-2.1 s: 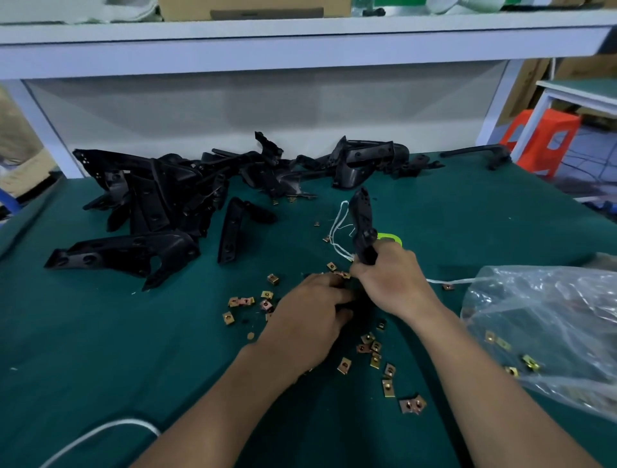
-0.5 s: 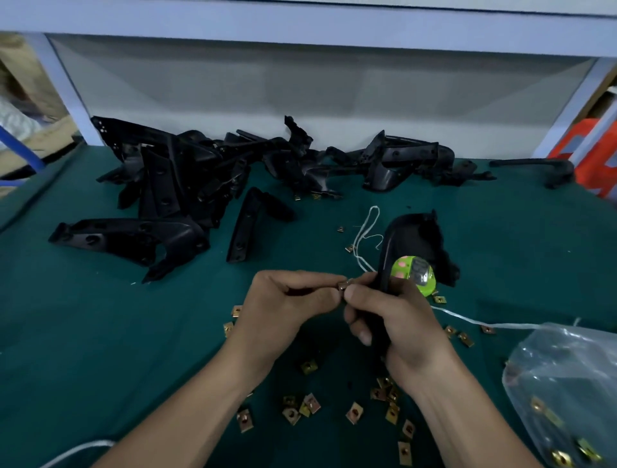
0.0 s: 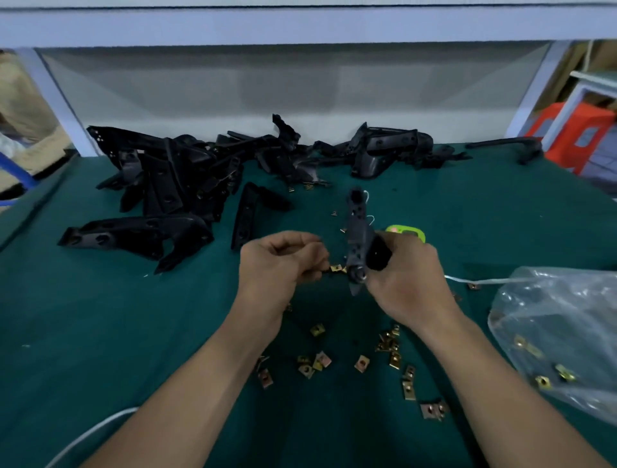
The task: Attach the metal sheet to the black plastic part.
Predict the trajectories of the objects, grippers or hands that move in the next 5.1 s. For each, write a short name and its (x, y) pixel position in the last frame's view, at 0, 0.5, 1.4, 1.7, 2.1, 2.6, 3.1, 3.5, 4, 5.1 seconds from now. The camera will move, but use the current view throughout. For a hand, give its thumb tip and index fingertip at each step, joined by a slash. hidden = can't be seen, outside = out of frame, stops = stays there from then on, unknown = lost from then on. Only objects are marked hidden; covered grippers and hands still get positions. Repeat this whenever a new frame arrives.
black plastic bracket: (364, 245) (352, 256) (344, 268) (337, 261) (346, 260) (354, 253) (356, 252) (357, 251) (361, 247) (363, 246)
copper-colored metal clip: hidden hidden hidden (312, 255) (327, 248) (340, 234) (342, 233) (342, 232) (348, 224) (350, 223)
left hand: (321, 247)/(323, 247) (330, 256)/(335, 239) (329, 271)/(322, 249) (335, 266)/(331, 251) (321, 248)/(328, 251) (316, 345)/(322, 322) (337, 299)/(330, 301) (341, 301)/(333, 283) (366, 373)/(370, 361) (417, 363)/(417, 354)
right hand: (365, 263)/(376, 269) (393, 272)/(381, 259) (398, 272)/(374, 261) (379, 284)/(368, 277) (387, 275)/(377, 267) (384, 277)/(378, 266) stops

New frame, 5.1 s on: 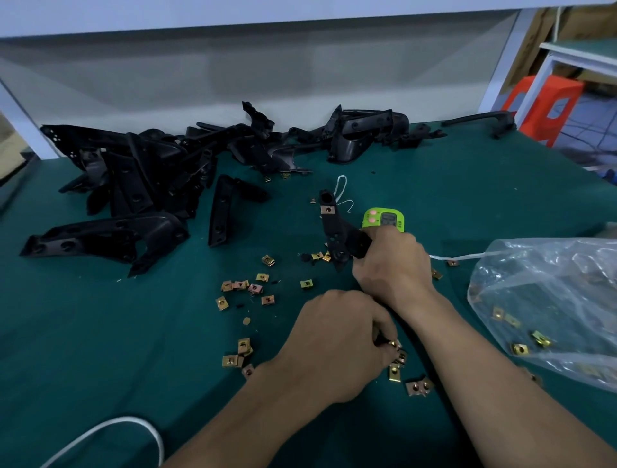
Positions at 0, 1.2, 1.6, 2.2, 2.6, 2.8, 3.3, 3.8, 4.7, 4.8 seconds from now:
black plastic bracket: (342, 232) (335, 241) (333, 245) (336, 247) (330, 251) (329, 245) (325, 253) (324, 241) (465, 239) (533, 232)
copper-colored metal clip: (328, 209) (319, 222) (314, 233) (316, 238) (310, 242) (311, 236) (306, 238) (304, 224) (421, 164) (479, 152)
brass metal clip: (393, 344) (292, 247) (308, 263) (317, 270) (318, 275) (317, 268) (322, 264) (315, 255) hidden hidden
left hand: (400, 342)/(399, 333) (305, 260)/(301, 238) (303, 256)/(314, 271) (315, 267)/(316, 281) (315, 274)/(315, 290) (316, 265)/(316, 281) (332, 261)/(317, 278) (305, 241)/(298, 275) (422, 182)/(427, 202) (480, 168)/(502, 173)
right hand: (362, 257)/(366, 256) (353, 259)/(347, 243) (362, 260)/(355, 248) (380, 257)/(366, 248) (379, 258)/(358, 250) (378, 253)/(361, 248) (345, 267)/(342, 262) (353, 264)/(344, 255) (448, 274)/(455, 284) (521, 271)/(510, 272)

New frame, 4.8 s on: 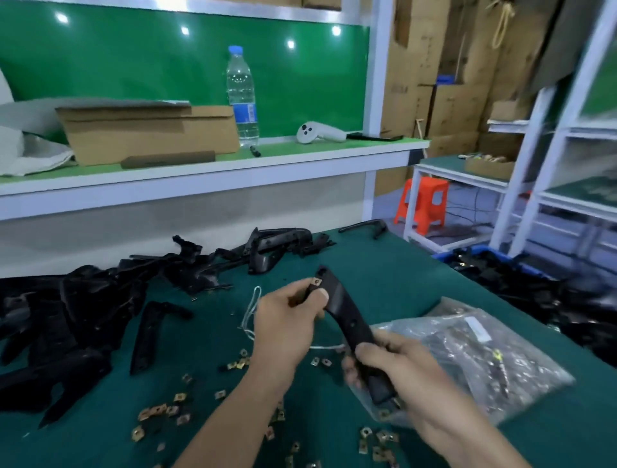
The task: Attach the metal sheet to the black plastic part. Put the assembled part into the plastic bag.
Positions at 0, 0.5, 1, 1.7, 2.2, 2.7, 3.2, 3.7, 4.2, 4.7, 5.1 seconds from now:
black plastic bracket: (354, 328) (581, 316) hidden hidden hidden hidden hidden hidden hidden hidden hidden
black plastic bracket: (267, 254) (267, 254) (267, 254) (267, 254) (267, 247) (237, 280) (254, 394) (270, 395) (261, 368) (276, 389) (284, 378)
left hand: (320, 290)/(328, 294) (574, 292)/(564, 294) (419, 268)/(433, 263) (206, 369)/(205, 348) (236, 380)/(248, 347) (238, 384)/(250, 365) (230, 381)/(242, 374) (214, 363)/(218, 352) (223, 359)/(220, 364) (225, 362)/(226, 364) (209, 354)/(213, 353)
right hand: (354, 355)/(348, 358) (587, 327)/(568, 326) (445, 291)/(433, 285) (253, 301)/(243, 294) (255, 271)/(262, 256) (230, 266)/(230, 272) (246, 359)/(263, 378) (288, 398)/(259, 373) (262, 393)/(261, 359) (245, 356)/(234, 391) (259, 361)/(254, 363)

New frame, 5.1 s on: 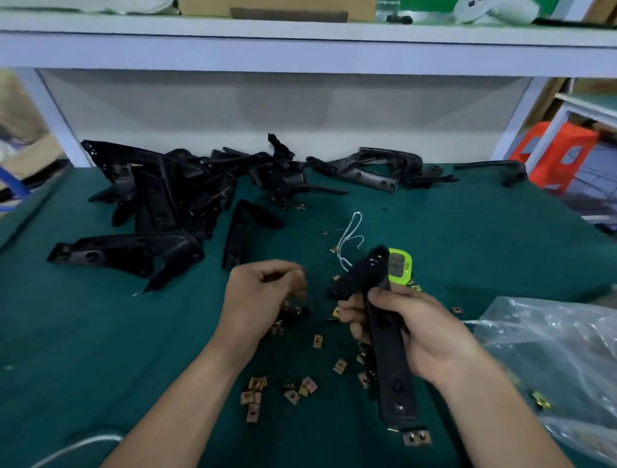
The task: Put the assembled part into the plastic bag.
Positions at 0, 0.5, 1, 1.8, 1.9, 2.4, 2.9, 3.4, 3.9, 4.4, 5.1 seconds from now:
black plastic bracket: (383, 323) (389, 332) (372, 319) (361, 321) (361, 321) (359, 325) (359, 329) (343, 324) (344, 326) (338, 314) (383, 307)
copper-colored metal clip: hidden hidden hidden (341, 300) (341, 305) (340, 305) (343, 309) (331, 302) (332, 303) (335, 305) (377, 283)
left hand: (301, 272)/(307, 273) (303, 307)/(310, 304) (327, 325)/(320, 332) (340, 302)/(347, 294) (338, 310)/(347, 302) (337, 309)/(344, 302) (338, 312)/(344, 284) (329, 301)/(335, 274) (329, 300)/(331, 281) (354, 306)/(348, 261) (347, 378)/(361, 354)
right hand: (364, 298)/(351, 297) (359, 328)/(361, 304) (356, 314)/(354, 293) (366, 321)/(360, 284) (365, 321)/(359, 287) (361, 317)/(360, 292) (352, 325)/(346, 283) (358, 314)/(352, 295) (363, 329)/(351, 301) (353, 332)/(350, 295) (393, 311)/(391, 289)

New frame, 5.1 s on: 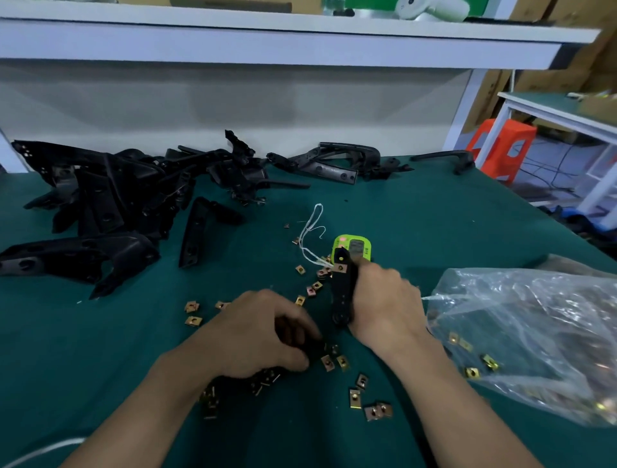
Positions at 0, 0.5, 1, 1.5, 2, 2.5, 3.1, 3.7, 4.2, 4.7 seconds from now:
black plastic bracket: (343, 290) (337, 297) (336, 298) (336, 299) (340, 294) (340, 295) (330, 301) (332, 304) (328, 306) (331, 301)
copper-colored metal clip: (339, 268) (331, 273) (331, 275) (329, 276) (335, 271) (334, 272) (324, 279) (324, 283) (321, 284) (325, 279)
brass metal clip: hidden hidden hidden (295, 283) (303, 290) (309, 301) (317, 314) (321, 320) (328, 323) (330, 317)
left hand: (312, 363)/(324, 337) (337, 346)/(339, 337) (300, 290)/(311, 297) (295, 292)/(296, 262) (313, 298)/(310, 285) (320, 312)/(325, 322) (316, 311)/(321, 322) (319, 316)/(317, 329) (342, 323)/(318, 337) (332, 312)/(322, 327)
right hand: (356, 295)/(352, 273) (347, 296)/(342, 280) (352, 305)/(342, 283) (351, 307)/(338, 281) (352, 301)/(342, 269) (344, 303)/(336, 273) (342, 285)/(336, 271) (349, 287)/(334, 271) (332, 289)/(327, 277) (340, 291)/(335, 271)

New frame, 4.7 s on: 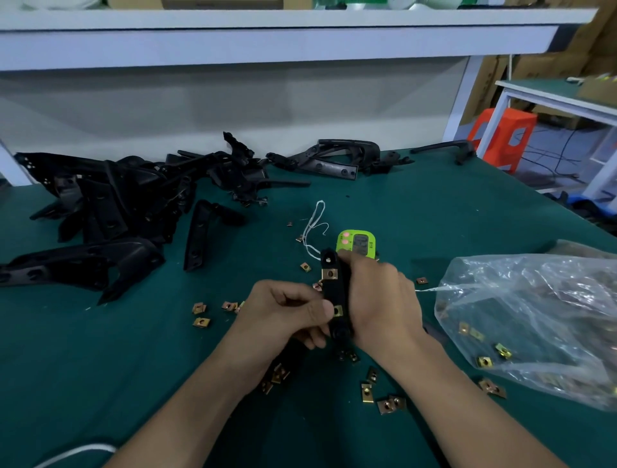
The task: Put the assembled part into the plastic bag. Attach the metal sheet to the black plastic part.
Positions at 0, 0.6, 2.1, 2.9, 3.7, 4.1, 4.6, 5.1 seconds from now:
black plastic bracket: (337, 296) (420, 296) hidden hidden hidden hidden hidden hidden
black plastic bracket: (253, 184) (253, 184) (253, 184) (250, 183) (268, 258) (319, 267) (334, 257) (336, 258)
copper-colored metal clip: (330, 274) (393, 252) hidden hidden hidden hidden hidden hidden
left hand: (339, 305)/(330, 321) (398, 276)/(402, 257) (376, 221)/(396, 207) (241, 288)/(246, 281) (228, 275)/(231, 257) (241, 286)/(256, 273) (267, 305)/(270, 300) (313, 335)/(311, 320)
right hand: (346, 286)/(339, 265) (400, 289)/(394, 269) (455, 237)/(441, 232) (267, 199)/(265, 165) (281, 276)/(275, 247) (302, 309)/(325, 305) (340, 284)/(339, 285) (335, 283)/(345, 277)

